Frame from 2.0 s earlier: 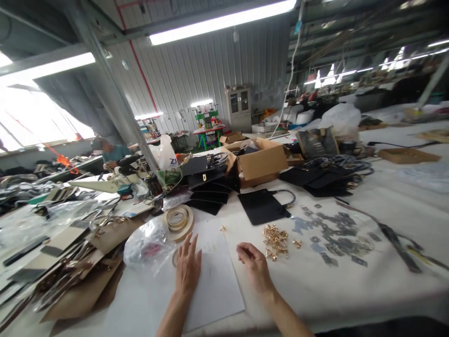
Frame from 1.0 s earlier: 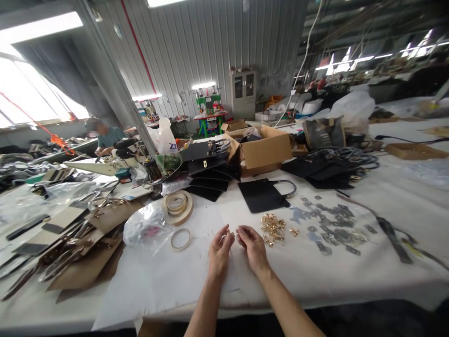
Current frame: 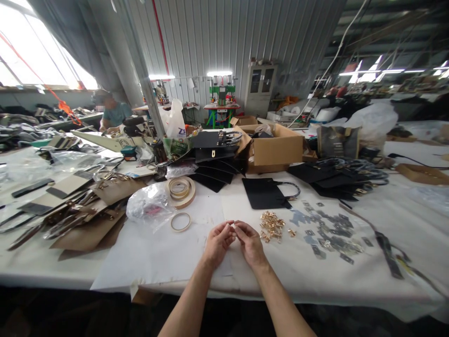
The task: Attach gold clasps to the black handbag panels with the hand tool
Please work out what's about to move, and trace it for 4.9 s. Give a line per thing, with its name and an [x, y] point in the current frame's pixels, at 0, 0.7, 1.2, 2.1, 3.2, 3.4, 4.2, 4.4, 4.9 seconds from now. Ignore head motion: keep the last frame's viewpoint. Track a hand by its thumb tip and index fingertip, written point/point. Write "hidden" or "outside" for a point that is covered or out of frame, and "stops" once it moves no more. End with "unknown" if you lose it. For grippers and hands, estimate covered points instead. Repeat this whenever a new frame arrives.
left hand: [230, 225]/[233, 222] [235, 229]/[239, 226] [228, 223]/[233, 231] [234, 228]/[234, 226] [238, 231]/[236, 229] [239, 232]/[235, 227] [238, 230]/[233, 222] stops
right hand: [236, 228]/[235, 226] [239, 230]/[239, 224] [239, 227]/[237, 222] [239, 227]/[233, 226] [243, 226]/[238, 236] [242, 226]/[237, 236] [243, 226]/[238, 236] [240, 228]/[235, 234] [240, 230]/[239, 228]

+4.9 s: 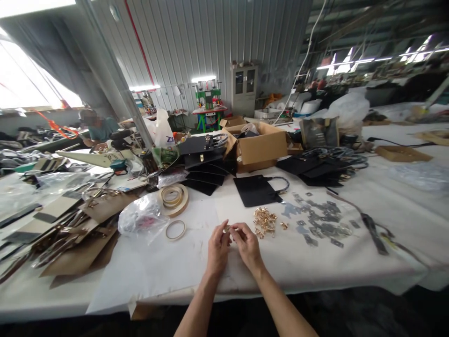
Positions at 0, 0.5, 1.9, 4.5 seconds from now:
thin tape ring: [175, 229] [175, 229] [175, 229] [137, 252]
left hand: [227, 232]/[227, 222] [227, 232]/[228, 222] [231, 234]/[235, 228] [147, 260]/[151, 255]

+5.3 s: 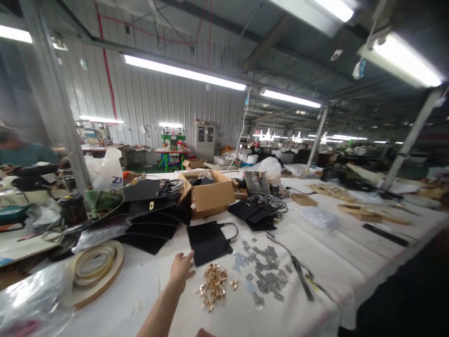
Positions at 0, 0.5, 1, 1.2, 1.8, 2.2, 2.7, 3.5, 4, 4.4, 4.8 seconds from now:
black handbag panel with handle: [208, 242] [212, 234] [165, 268] [149, 335] outside outside stops
gold clasp: hidden hidden hidden hidden hidden [231, 290] [232, 289] [164, 324] [157, 330] [158, 335] outside
left hand: [194, 250]/[185, 254] [206, 241]/[201, 242] [162, 316]/[159, 295] outside outside outside outside outside/[163, 322] outside/[159, 324] outside/[162, 327] outside

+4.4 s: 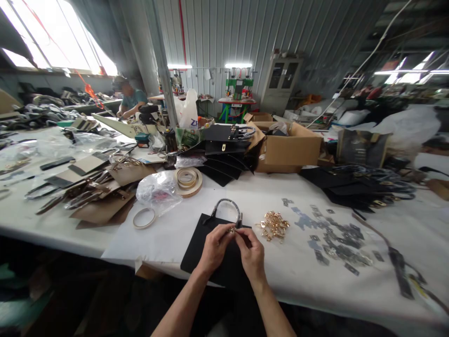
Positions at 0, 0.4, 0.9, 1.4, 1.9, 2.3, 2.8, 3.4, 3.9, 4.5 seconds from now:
black handbag panel with handle: [217, 251] [217, 251] [217, 251] [217, 251] [217, 251] [217, 251] [220, 256] [224, 264] stops
gold clasp: [234, 230] [236, 236] [236, 235] [240, 238] [242, 241] [244, 243] [236, 238] [236, 234] [233, 233] [229, 233]
left hand: [233, 234]/[236, 227] [235, 235]/[239, 234] [234, 235]/[239, 232] [238, 240]/[243, 237] [238, 242]/[245, 235] [239, 256]/[242, 236] [215, 233]/[205, 218] [211, 235]/[213, 231] [208, 238]/[211, 233] [208, 236]/[210, 232]
right hand: [236, 235]/[237, 234] [238, 240]/[239, 242] [240, 237]/[238, 236] [244, 236]/[242, 240] [248, 235]/[236, 236] [248, 245]/[249, 237] [238, 242]/[241, 236] [238, 234]/[238, 231] [235, 234]/[235, 230] [232, 238]/[230, 231]

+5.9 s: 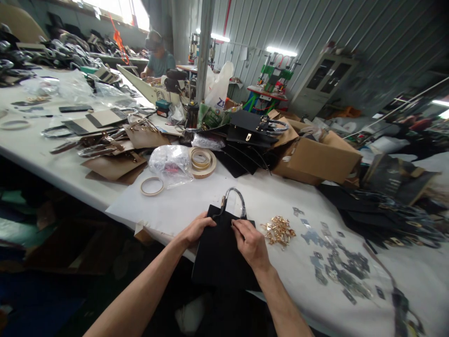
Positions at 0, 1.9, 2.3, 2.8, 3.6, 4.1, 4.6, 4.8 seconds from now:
black handbag panel with handle: [224, 248] [230, 244] [231, 244] [235, 252] [240, 252] [227, 247] stops
right hand: [235, 228]/[230, 220] [236, 223]/[227, 215] [243, 226]/[245, 208] [229, 242]/[249, 218] [278, 253]/[256, 243] [249, 248]/[254, 235] [245, 250]/[253, 235] [254, 255]/[260, 240]

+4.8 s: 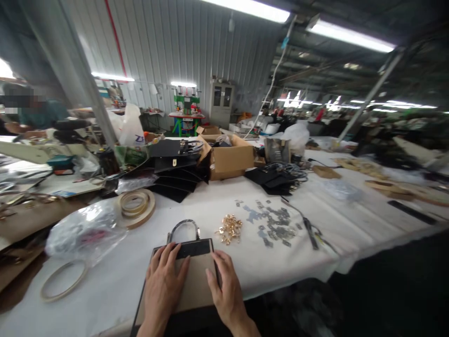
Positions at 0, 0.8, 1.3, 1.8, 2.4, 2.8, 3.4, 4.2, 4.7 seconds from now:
small silver backing plate: hidden [269, 243] [264, 240] [183, 251] [180, 251] [180, 256] [180, 253] stops
right hand: [213, 272]/[213, 254] [270, 242]/[271, 240] [262, 241]/[267, 242] [185, 251]/[184, 252] [185, 253]/[184, 255] [186, 254]/[183, 260] [188, 253]/[182, 255] [220, 248]/[218, 240] [312, 228]/[320, 237]

